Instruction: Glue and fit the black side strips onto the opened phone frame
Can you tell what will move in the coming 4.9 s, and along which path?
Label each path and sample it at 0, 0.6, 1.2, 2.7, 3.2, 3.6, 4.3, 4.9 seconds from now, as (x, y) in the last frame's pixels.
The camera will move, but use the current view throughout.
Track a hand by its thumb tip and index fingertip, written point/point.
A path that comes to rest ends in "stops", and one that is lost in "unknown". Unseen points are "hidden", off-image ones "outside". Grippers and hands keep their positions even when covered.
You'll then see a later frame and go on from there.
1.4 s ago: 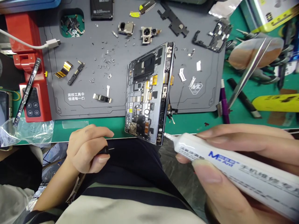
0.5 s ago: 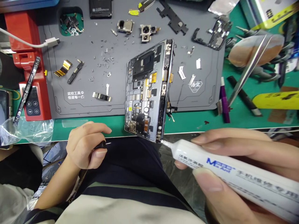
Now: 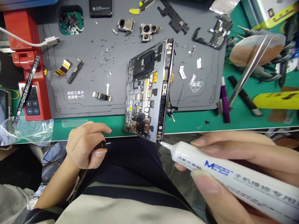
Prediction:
black glue cap with pin: (101, 145) (101, 145) (101, 145) (97, 144) (97, 141) stops
left hand: (104, 151)/(104, 144) (105, 153)/(104, 144) (103, 151)/(104, 145) (97, 147)/(101, 143) (93, 141)/(101, 140) (92, 140)/(101, 139) (94, 140)/(100, 139) (95, 140)/(101, 139)
right hand: (183, 162)/(198, 160) (184, 164)/(200, 161) (184, 164)/(208, 155) unknown

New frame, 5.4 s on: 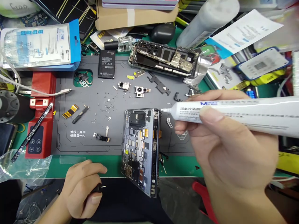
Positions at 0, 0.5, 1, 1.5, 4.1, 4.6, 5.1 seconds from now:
white glue tube: (236, 114) (236, 118) (240, 120) (239, 120) hidden hidden (219, 133)
black glue cap with pin: (97, 188) (97, 188) (98, 188) (98, 188) hidden hidden (130, 199)
left hand: (95, 190)/(101, 184) (95, 192)/(100, 185) (96, 192)/(101, 184) (95, 190)/(100, 184) (131, 221)/(120, 194) (153, 204)/(136, 184) (137, 209)/(127, 193)
right hand: (190, 112)/(197, 104) (186, 114)/(198, 106) (208, 116)/(202, 114) (223, 113)/(213, 115) unknown

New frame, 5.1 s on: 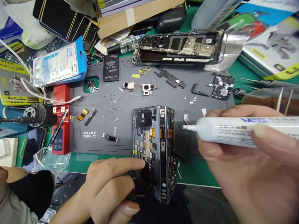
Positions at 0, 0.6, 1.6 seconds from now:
white glue tube: (248, 131) (247, 130) (252, 161)
black glue cap with pin: (132, 197) (109, 188) (109, 185)
left hand: (135, 206)/(132, 191) (107, 192)/(112, 184) (107, 188)/(113, 181)
right hand: (240, 128)/(221, 121) (221, 123)/(214, 118) (218, 150)/(216, 143)

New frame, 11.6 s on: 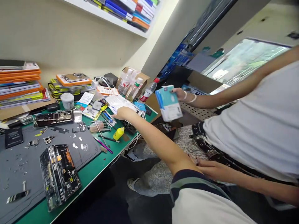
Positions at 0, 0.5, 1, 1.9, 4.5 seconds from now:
black side strip: outside outside outside outside (15, 211)
opened foldable phone frame: (59, 175) (59, 175) (59, 175) (65, 180) (57, 181)
right hand: (113, 117)/(117, 113) (114, 113)/(118, 110) (94, 181)/(99, 179) (77, 209)/(80, 176) (60, 185)/(63, 168)

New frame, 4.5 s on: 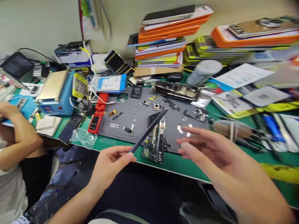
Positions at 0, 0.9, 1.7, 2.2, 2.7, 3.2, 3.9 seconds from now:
black side strip: (149, 131) (173, 127) (194, 112) (190, 111) (188, 113) (177, 117) (172, 118)
left hand: (136, 154)/(134, 150) (164, 155)/(161, 150) (153, 163)/(175, 158) (155, 162)/(172, 160) (164, 164)/(174, 164) (166, 161)/(167, 162) (166, 156)/(161, 157)
right hand: (183, 144)/(181, 130) (180, 115)/(185, 111) (198, 110)/(191, 103) (195, 109)/(189, 102) (185, 114)/(179, 107) (175, 117)/(167, 108) (173, 116)/(167, 108)

